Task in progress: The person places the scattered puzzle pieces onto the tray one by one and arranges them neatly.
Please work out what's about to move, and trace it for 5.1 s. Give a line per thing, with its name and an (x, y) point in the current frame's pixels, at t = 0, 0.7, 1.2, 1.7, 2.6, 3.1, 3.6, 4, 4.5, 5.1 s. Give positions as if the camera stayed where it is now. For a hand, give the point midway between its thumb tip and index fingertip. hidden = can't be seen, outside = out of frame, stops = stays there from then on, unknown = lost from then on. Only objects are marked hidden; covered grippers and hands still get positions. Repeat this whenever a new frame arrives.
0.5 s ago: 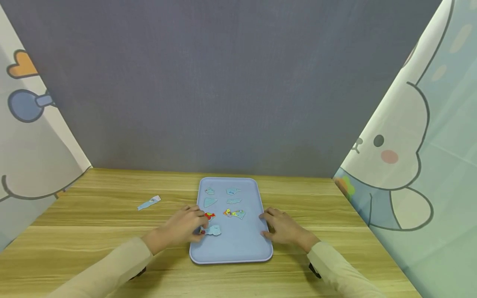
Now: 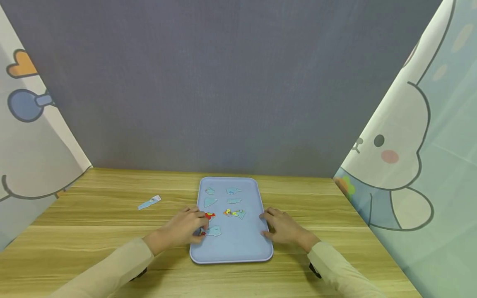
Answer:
long narrow blue and white puzzle piece: (149, 203) (149, 203) (149, 203) (150, 202) (151, 201) (150, 201) (151, 201) (151, 202) (151, 202) (165, 203)
left hand: (200, 239) (198, 234) (183, 222) (161, 214) (143, 208) (142, 209) (141, 210) (141, 210) (140, 210) (155, 211)

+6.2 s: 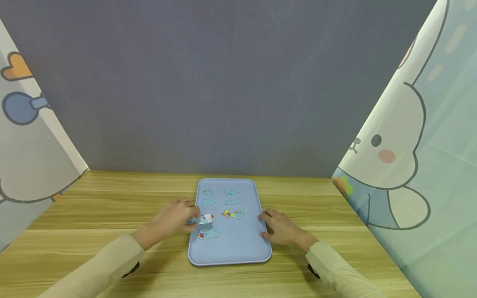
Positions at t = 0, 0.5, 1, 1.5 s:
long narrow blue and white puzzle piece: (201, 219) (218, 228) (231, 229) hidden
left hand: (192, 227) (211, 235) (225, 236) unknown

